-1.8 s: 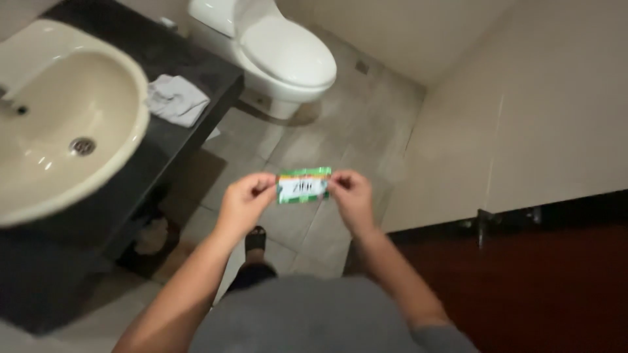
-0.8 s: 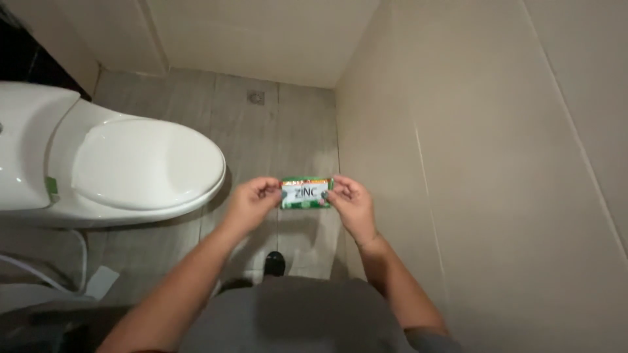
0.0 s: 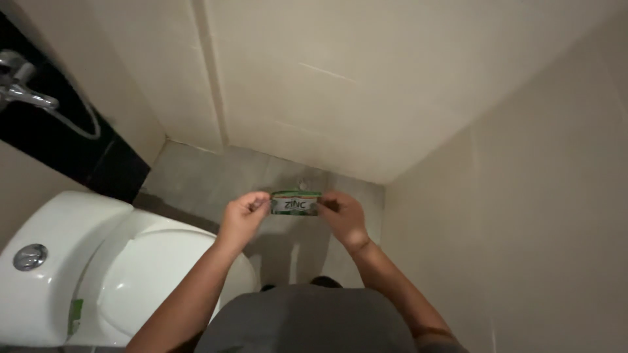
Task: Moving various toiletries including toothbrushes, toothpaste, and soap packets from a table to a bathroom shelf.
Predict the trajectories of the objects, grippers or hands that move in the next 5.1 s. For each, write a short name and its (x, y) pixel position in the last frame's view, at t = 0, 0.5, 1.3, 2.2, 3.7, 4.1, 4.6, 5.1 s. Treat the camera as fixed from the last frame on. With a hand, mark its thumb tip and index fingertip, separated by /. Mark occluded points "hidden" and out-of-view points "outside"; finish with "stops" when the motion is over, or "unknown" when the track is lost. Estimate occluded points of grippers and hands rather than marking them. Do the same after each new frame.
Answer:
green ZINC sachet: (295, 204) (315, 185) outside outside outside outside outside outside
left hand: (267, 206)/(269, 201) (292, 183)/(293, 179) (207, 0)/outside outside outside outside outside outside
right hand: (318, 207)/(319, 205) (337, 192)/(338, 188) (287, 88)/(288, 60) (263, 26)/outside (290, 52)/(299, 25) (291, 56)/(299, 28) (292, 59)/(301, 31) (296, 58)/(304, 30)

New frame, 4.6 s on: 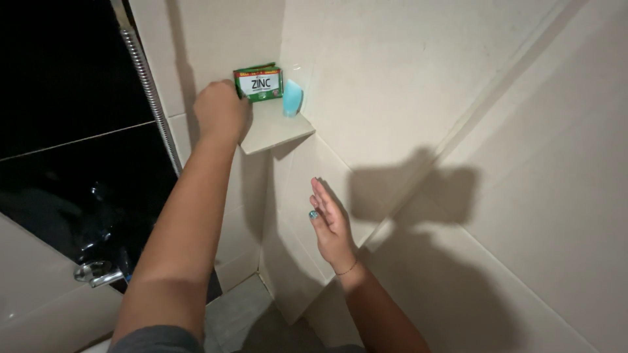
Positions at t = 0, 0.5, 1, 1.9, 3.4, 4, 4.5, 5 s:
left hand: (241, 99)/(232, 96) (248, 103)/(234, 93) (251, 102)/(239, 97) (253, 103)/(237, 95) (229, 208)/(226, 170) outside/(233, 315) outside unknown
right hand: (313, 213)/(319, 182) (316, 211)/(322, 181) (314, 214)/(319, 181) (312, 215)/(319, 185) (331, 225)/(333, 184) (379, 336)/(362, 262) outside outside

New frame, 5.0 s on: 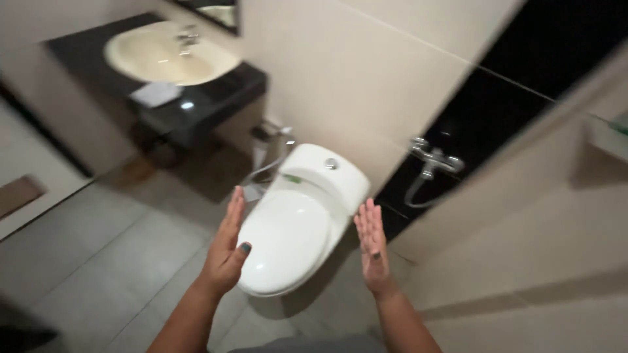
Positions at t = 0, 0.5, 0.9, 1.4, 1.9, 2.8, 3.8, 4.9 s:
left hand: (248, 242)/(242, 198) (10, 249)/(13, 208) outside outside outside outside outside outside
right hand: (380, 249)/(378, 205) (174, 205)/(186, 162) (119, 164)/(135, 133) (88, 77)/(98, 64) outside outside outside outside

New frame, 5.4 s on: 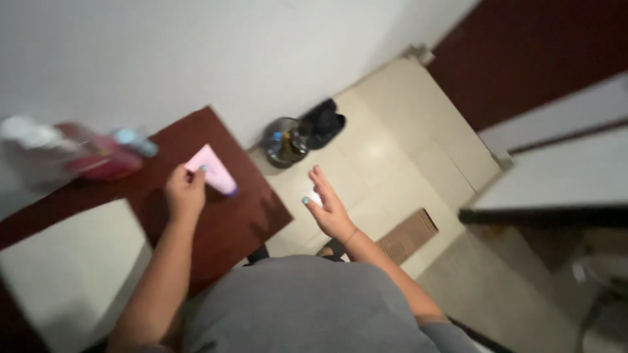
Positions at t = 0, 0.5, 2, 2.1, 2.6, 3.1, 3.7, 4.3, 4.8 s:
pink tube with purple cap: (213, 171) (493, 201) outside outside outside outside outside outside outside
left hand: (202, 169)/(198, 168) (474, 199)/(481, 187) outside outside outside outside outside outside outside
right hand: (308, 201)/(313, 172) (461, 225)/(460, 208) outside outside outside outside outside outside outside

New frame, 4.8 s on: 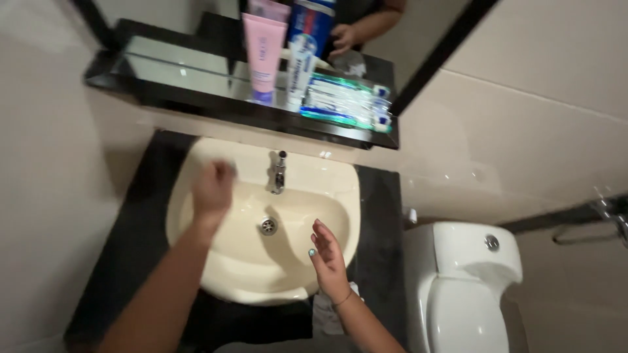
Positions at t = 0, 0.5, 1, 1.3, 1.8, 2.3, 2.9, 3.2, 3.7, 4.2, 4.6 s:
left hand: (229, 167)/(227, 168) (156, 321)/(149, 289) outside outside unknown
right hand: (313, 251)/(320, 226) (215, 300)/(199, 275) outside outside outside unknown

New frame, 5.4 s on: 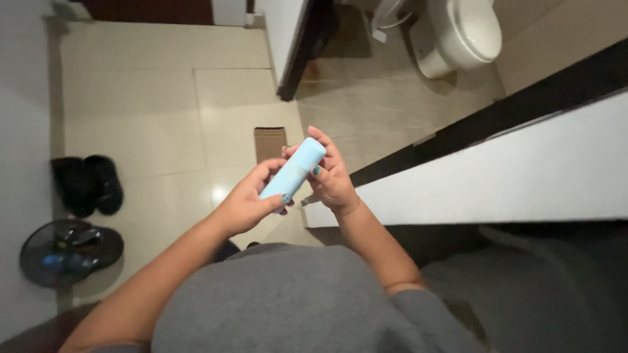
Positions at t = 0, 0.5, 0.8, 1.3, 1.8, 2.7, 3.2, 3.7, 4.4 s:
small light blue bottle: (292, 174) (311, 35) outside outside outside outside outside stops
left hand: (283, 198)/(289, 165) (300, 62)/(307, 37) (329, 8)/outside outside outside outside outside outside outside
right hand: (313, 168)/(308, 130) (313, 37)/(320, 11) (337, 8)/outside (410, 9)/outside outside outside outside outside outside

